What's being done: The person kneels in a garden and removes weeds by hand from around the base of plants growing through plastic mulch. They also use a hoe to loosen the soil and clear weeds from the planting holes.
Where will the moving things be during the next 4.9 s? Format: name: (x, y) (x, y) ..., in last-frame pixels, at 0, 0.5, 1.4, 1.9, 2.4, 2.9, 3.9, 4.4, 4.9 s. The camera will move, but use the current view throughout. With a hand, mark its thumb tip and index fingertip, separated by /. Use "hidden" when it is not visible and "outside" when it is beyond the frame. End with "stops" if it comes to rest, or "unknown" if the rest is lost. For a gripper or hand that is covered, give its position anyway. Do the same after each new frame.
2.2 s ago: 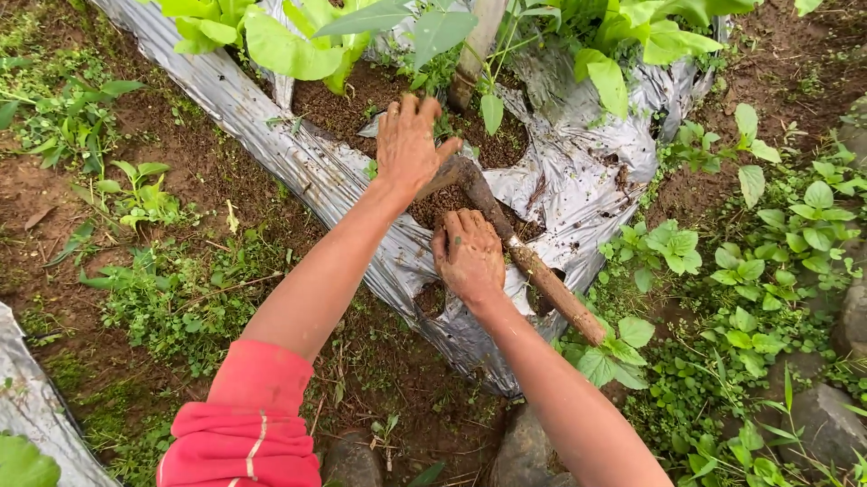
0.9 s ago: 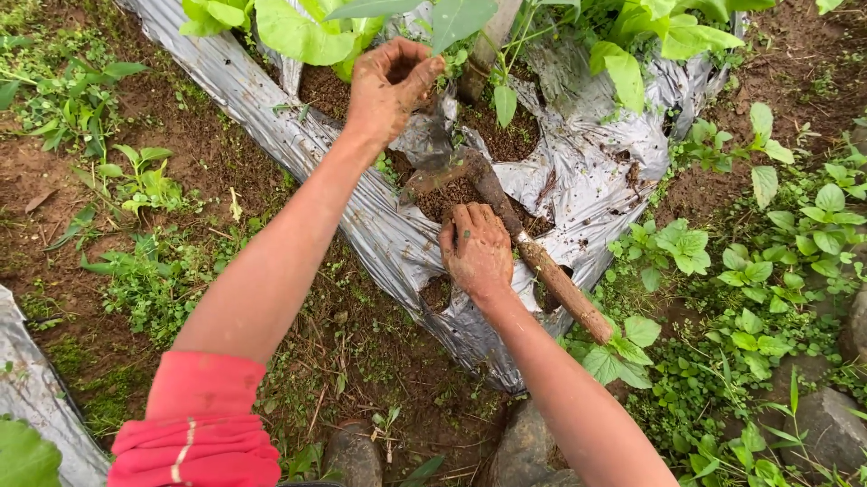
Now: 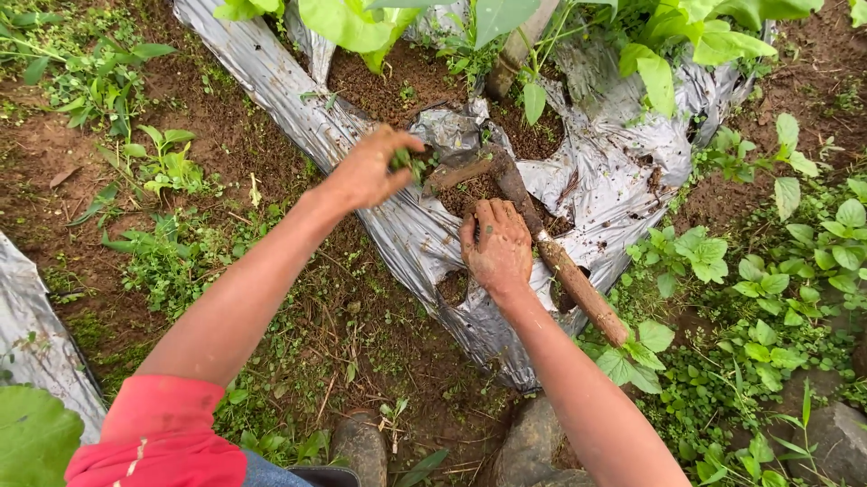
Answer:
small hoe with wooden handle: (540, 237) (540, 237) (651, 165) (584, 83) (573, 101) (575, 106) (608, 144) (591, 271) (385, 346)
small clump of tiny weeds: (410, 162) (385, 120) hidden hidden hidden hidden hidden hidden hidden
bunch of long grassy weeds: (467, 57) (467, 57) (464, 44) (470, 61) (470, 66) (459, 55) outside outside (158, 252)
left hand: (410, 172)/(418, 151) (401, 126)/(402, 120) (464, 71)/(468, 52) (442, 66)/(445, 54) (430, 73)/(451, 62) (453, 68)/(446, 46) outside outside (159, 266)/(129, 288)
right hand: (472, 220)/(477, 219) (496, 207)/(495, 191) (632, 178)/(629, 182) (573, 100)/(570, 102) (561, 107)/(561, 104) (565, 113)/(560, 113) (587, 144)/(592, 142) (563, 292)/(564, 287) (372, 362)/(370, 355)

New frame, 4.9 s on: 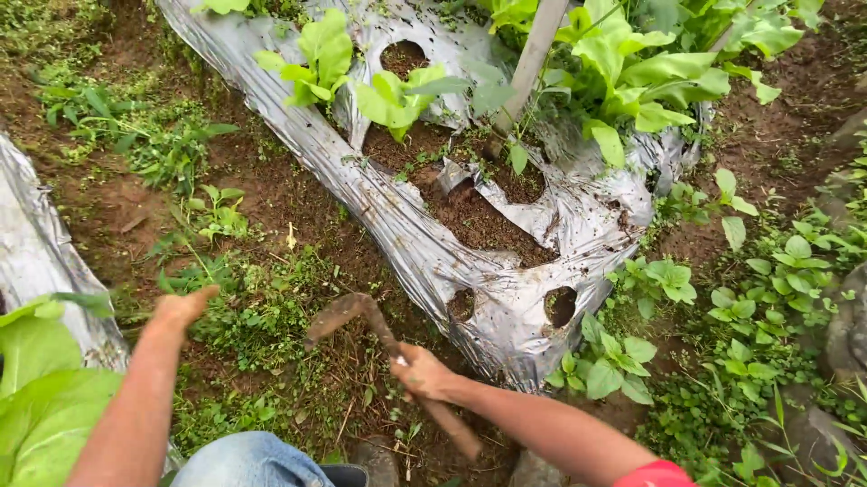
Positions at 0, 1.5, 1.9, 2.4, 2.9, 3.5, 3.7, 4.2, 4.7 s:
handful of small green weeds: hidden (531, 133) (499, 108) (502, 103) (536, 137) (530, 142) (538, 134) (538, 138) (464, 119)
left hand: (219, 281)/(189, 303) (443, 218)/(397, 180) stops
right hand: (390, 364)/(387, 361) (533, 138)/(526, 134) (491, 113)/(488, 106) (501, 100)/(502, 99) (537, 153)/(523, 132) (516, 155)/(524, 136) (530, 138)/(527, 126) (527, 146)/(524, 142) (469, 130)/(465, 121)

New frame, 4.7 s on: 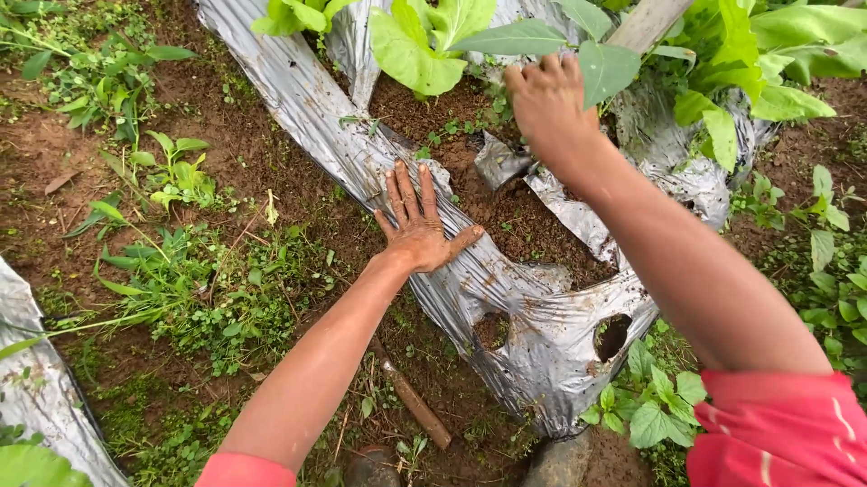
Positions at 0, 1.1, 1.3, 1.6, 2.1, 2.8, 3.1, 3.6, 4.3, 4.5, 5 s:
handful of small green weeds: (522, 81) (506, 82) (502, 98) (487, 92) (498, 68) (499, 63) (492, 60) (492, 66) (506, 55) (232, 260) hidden
left hand: (483, 229)/(422, 167) (483, 226)/(423, 164) (484, 227)/(425, 165) (484, 227)/(423, 165) (484, 227)/(423, 165) (483, 225)/(424, 163) (483, 225)/(424, 162) (483, 225)/(424, 162) (483, 233)/(428, 166) (472, 232)/(428, 166) (426, 314)/(415, 255)
right hand: (526, 100)/(520, 83) (537, 101)/(513, 82) (522, 118)/(511, 111) (494, 104)/(493, 98) (489, 77)/(493, 65) (499, 71)/(505, 61) (499, 74)/(497, 46) (483, 78)/(488, 68) (456, 53)/(461, 39) (290, 267)/(291, 231) (532, 428)/(531, 401)

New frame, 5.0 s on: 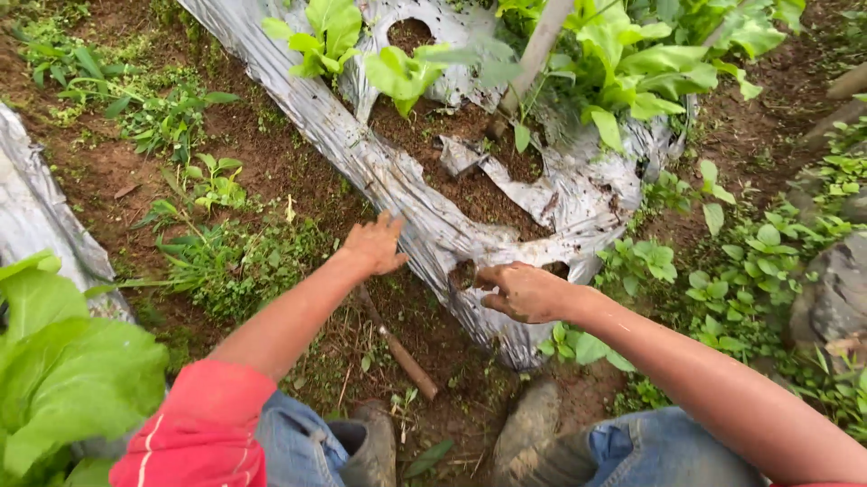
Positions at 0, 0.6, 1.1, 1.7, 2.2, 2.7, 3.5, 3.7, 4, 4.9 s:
bunch of broad-leaved weeds: (583, 345) (583, 345) (583, 345) (583, 345) (583, 345) (583, 345) (583, 345) (583, 345) (583, 345) (563, 307)
left hand: (412, 259)/(403, 218) (379, 277)/(363, 249) (375, 267)/(360, 243) (384, 269)/(374, 244) (384, 271)/(374, 243) (384, 270)/(374, 242) (406, 279)/(400, 238) (424, 293)/(418, 258) (463, 328)/(469, 305) (564, 325)/(558, 327)
right hand: (481, 295)/(483, 289) (503, 318)/(502, 303) (611, 248)/(606, 241) (640, 263)/(633, 258) (622, 266)/(615, 262) (619, 265)/(611, 262) (753, 241)/(744, 236) (749, 296)/(734, 297) (642, 313)/(632, 314) (565, 343)/(562, 345)

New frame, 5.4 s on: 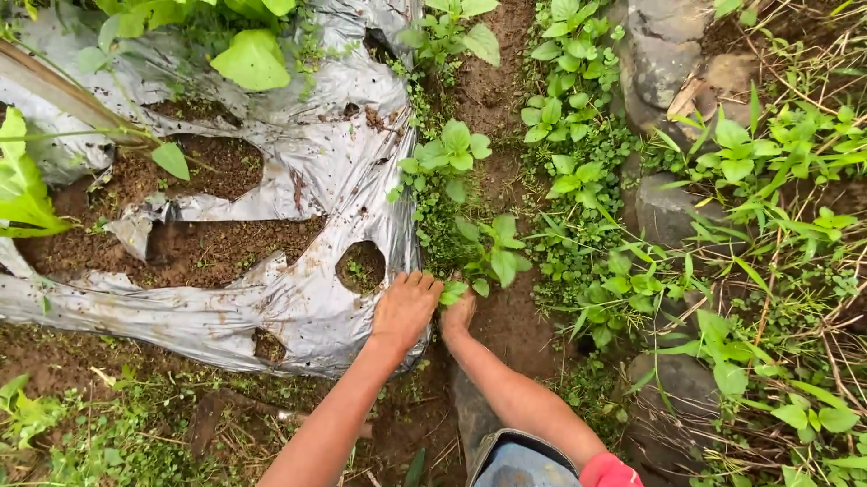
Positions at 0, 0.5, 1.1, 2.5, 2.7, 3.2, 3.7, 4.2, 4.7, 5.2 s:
bunch of broad-leaved weeds: (488, 253) (525, 252) (459, 288) (463, 257) (446, 235) (464, 221) (486, 227) (471, 202) (431, 169) (512, 212)
left hand: (425, 295)/(431, 296) (425, 293)/(432, 294) (431, 307)/(428, 297) (422, 280)/(416, 276) (422, 280)/(415, 276) (422, 280)/(416, 276) (425, 279)/(419, 275) (427, 277)/(422, 272) (428, 276)/(423, 273) (437, 250)/(432, 245)
right hand: (470, 282)/(474, 282) (511, 279)/(493, 283) (440, 306)/(446, 298) (443, 278)/(442, 282) (433, 262)/(436, 258) (426, 232)/(443, 236) (470, 243)/(464, 262) (465, 220)/(468, 218) (439, 200)/(450, 181) (491, 244)/(487, 240)

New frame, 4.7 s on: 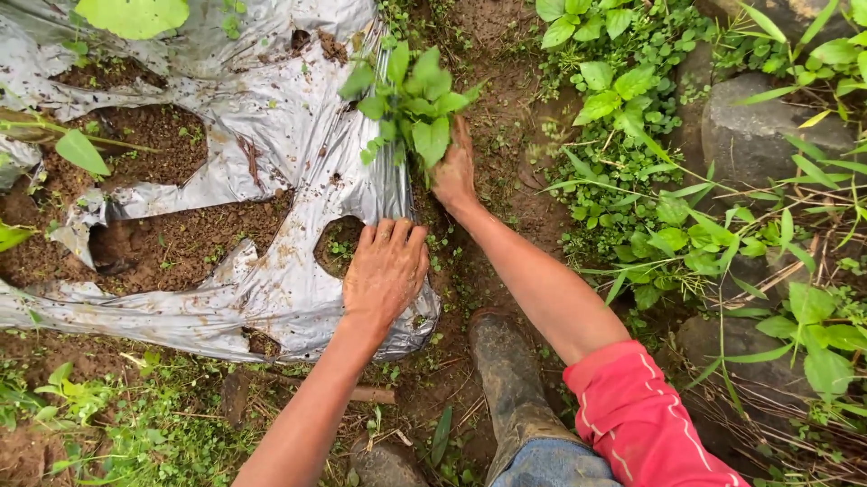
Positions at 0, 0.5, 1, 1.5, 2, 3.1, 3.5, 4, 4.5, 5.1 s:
bunch of broad-leaved weeds: (417, 108) (531, 140) (444, 97) (407, 101) (500, 132) (525, 160) (460, 169) (493, 167) outside outside
left hand: (421, 251)/(416, 246) (427, 220)/(421, 213) (377, 142)/(363, 117) (390, 153)/(379, 114) (430, 207)/(415, 189) (487, 223)/(484, 225) (480, 241)/(474, 240) (440, 272)/(428, 256) outside/(29, 418) (104, 447)/(64, 437)
right hand: (431, 147)/(444, 121) (508, 183)/(503, 177) (447, 157)/(461, 140) (430, 156)/(436, 110) (487, 176)/(501, 150) (500, 202)/(519, 190) (489, 197)/(478, 176) (463, 214)/(486, 207) outside/(41, 411) (251, 215)/(273, 230)

